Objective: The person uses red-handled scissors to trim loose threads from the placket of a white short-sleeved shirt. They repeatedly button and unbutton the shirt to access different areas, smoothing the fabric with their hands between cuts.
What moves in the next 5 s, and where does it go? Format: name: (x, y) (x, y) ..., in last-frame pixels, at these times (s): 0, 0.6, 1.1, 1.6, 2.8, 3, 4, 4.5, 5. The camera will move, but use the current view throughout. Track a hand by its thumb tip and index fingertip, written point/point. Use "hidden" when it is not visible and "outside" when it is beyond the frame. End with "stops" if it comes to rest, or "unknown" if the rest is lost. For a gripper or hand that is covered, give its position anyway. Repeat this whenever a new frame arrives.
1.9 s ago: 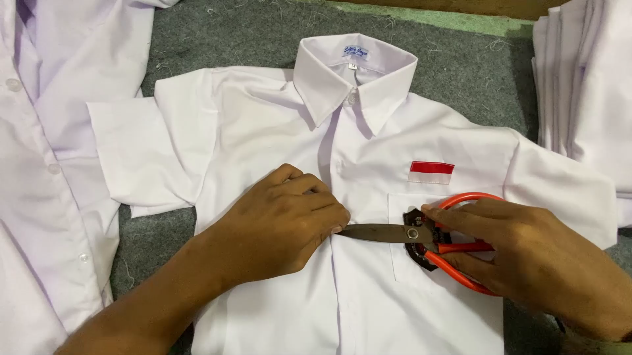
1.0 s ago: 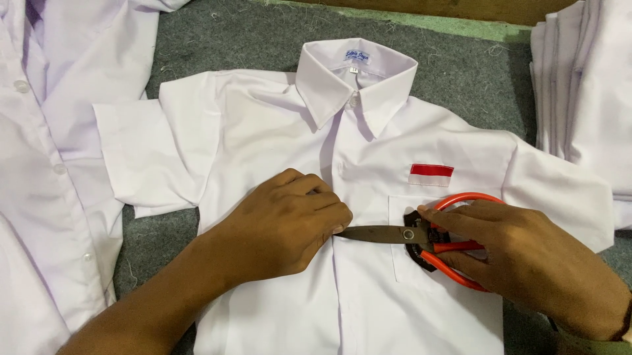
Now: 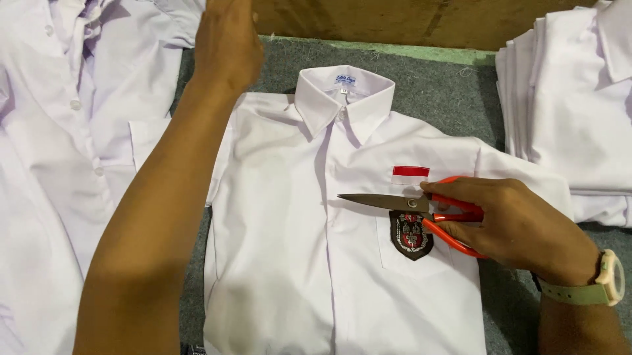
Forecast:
red-handled scissors: (422, 205) (432, 223) (424, 232) (424, 230) (417, 218) (437, 190) (423, 177) (419, 176) (414, 176)
left hand: (246, 17)/outside (325, 221)/(336, 216) (330, 223)/(331, 224) (325, 215)/(325, 222) (319, 196)/(319, 198) (254, 91)/(259, 92) (336, 223)/(342, 188) (339, 227)/(342, 186) (330, 176)/(334, 170)
right hand: (435, 225)/(427, 194) (449, 244)/(432, 210) (450, 251)/(424, 214) (450, 251)/(421, 213) (432, 242)/(416, 203) (458, 210)/(447, 172) (432, 197)/(428, 155) (429, 196)/(426, 155) (426, 197)/(422, 152)

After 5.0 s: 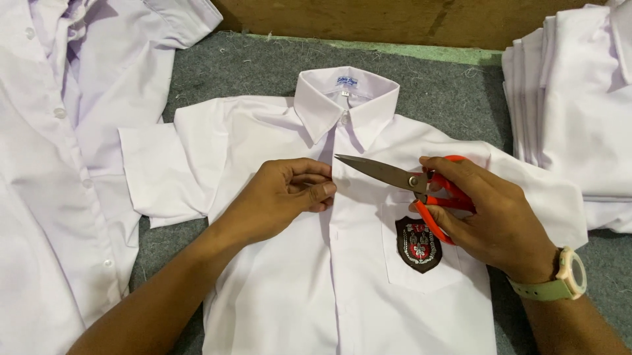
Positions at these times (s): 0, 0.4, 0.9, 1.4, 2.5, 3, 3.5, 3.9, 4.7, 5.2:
red-handled scissors: (422, 184) (412, 188) (415, 188) (424, 192) (425, 195) (423, 195) (421, 196) stops
left hand: (334, 187)/(337, 179) (339, 187)/(339, 188) (330, 184)/(329, 189) (331, 184)/(331, 184) (332, 179)/(330, 183) (331, 180)/(329, 181) (332, 182)/(330, 177) (331, 185)/(329, 184) (330, 185)/(329, 190) (330, 187)/(329, 190)
right hand: (435, 207)/(430, 160) (425, 214)/(419, 169) (430, 211)/(420, 168) (433, 214)/(427, 171) (442, 214)/(435, 171) (436, 219)/(431, 173) (434, 219)/(421, 179) (429, 221)/(413, 180) stops

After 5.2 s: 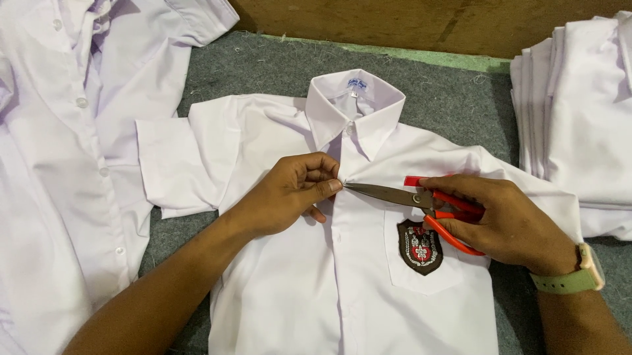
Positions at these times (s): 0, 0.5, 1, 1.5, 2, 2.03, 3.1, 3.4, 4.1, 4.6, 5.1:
red-handled scissors: (426, 200) (428, 195) (428, 195) (424, 195) (425, 194) (425, 194) (427, 195) (428, 196) (437, 185) (429, 194) (425, 194)
left hand: (338, 184)/(338, 187) (339, 179)/(336, 188) (340, 177)/(340, 186) (336, 177)/(337, 187) (336, 177)/(338, 186) (336, 177)/(338, 186) (341, 191)/(342, 191) (342, 191)/(342, 191) (345, 190)/(345, 174) (337, 172)/(341, 177) (337, 164)/(339, 177)
right hand: (433, 221)/(419, 185) (442, 217)/(434, 177) (444, 212)/(439, 174) (439, 211)/(436, 173) (443, 211)/(435, 175) (444, 211)/(435, 175) (441, 216)/(438, 174) (444, 216)/(437, 176) (453, 209)/(447, 164) (441, 218)/(439, 173) (438, 217)/(433, 173)

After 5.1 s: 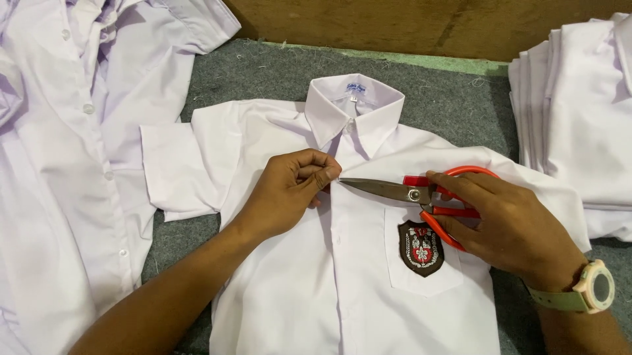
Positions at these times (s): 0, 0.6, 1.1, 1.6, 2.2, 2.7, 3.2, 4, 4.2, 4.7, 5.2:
red-handled scissors: (424, 196) (422, 195) (416, 196) (414, 195) (449, 174) (487, 137) (490, 131) (468, 95) (456, 98) stops
white short-sleeved shirt with flag patch and pocket badge: (345, 233) (345, 232) (344, 232) (344, 231) (347, 232) (347, 232) (350, 229) (351, 231) (349, 231) (354, 227) (353, 218)
left hand: (336, 167)/(338, 179) (337, 165)/(336, 181) (340, 168)/(338, 181) (340, 170)/(340, 184) (289, 146)/(305, 147) (208, 87)/(222, 34) (231, 100)/(225, 101) (269, 121)/(272, 96) (293, 130)/(294, 109) (390, 125)/(365, 115) (359, 83)/(341, 101)
right hand: (437, 219)/(432, 175) (435, 219)/(432, 176) (430, 220)/(426, 176) (434, 219)/(426, 175) (459, 197)/(462, 154) (486, 161)/(503, 123) (488, 157)/(505, 118) (476, 112)/(484, 81) (473, 103)/(475, 90) (420, 142)/(449, 151) (442, 107)/(467, 103)

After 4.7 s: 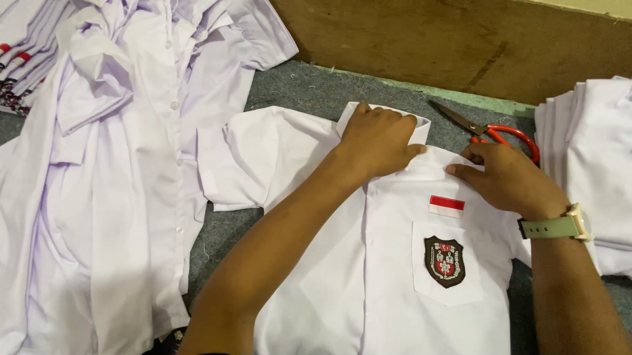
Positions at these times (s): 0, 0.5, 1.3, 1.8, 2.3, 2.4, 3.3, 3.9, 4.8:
left hand: (423, 148)/(401, 138) (401, 110)/(384, 123) (366, 174)/(391, 161) (379, 192)/(385, 180) (380, 185)/(381, 175) (380, 182)/(380, 177) (376, 188)/(386, 176) (374, 184)/(378, 178) (378, 177)/(379, 175)
right hand: (449, 167)/(475, 178) (471, 139)/(495, 138) (388, 184)/(390, 186) (391, 190)/(398, 201) (396, 185)/(399, 190) (397, 186)/(397, 190) (405, 179)/(395, 188) (399, 183)/(394, 187) (405, 179)/(404, 184)

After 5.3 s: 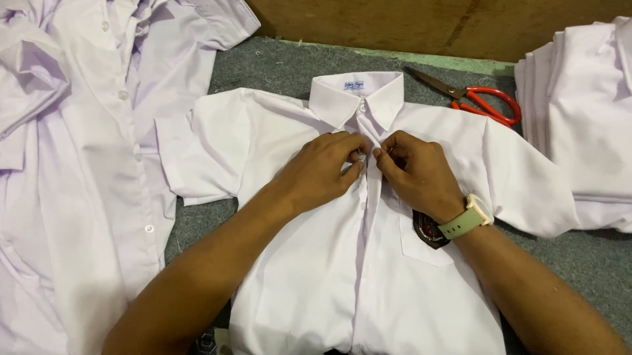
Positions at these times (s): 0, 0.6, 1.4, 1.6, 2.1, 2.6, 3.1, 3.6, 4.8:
white short-sleeved shirt with flag patch and pocket badge: (363, 208) (366, 212) (366, 221) (367, 219) (365, 213) (360, 200) (366, 209) (364, 203) (360, 194)
left hand: (358, 166)/(365, 156) (406, 272)/(413, 239) outside/(405, 315) unknown
right hand: (380, 151)/(381, 157) (382, 145)/(385, 152) (380, 145)/(385, 154) (380, 145)/(385, 153) (451, 122)/(462, 117) (476, 97)/(492, 88) (366, 164)/(369, 165) (374, 162)/(370, 158) (364, 76)/(363, 71)

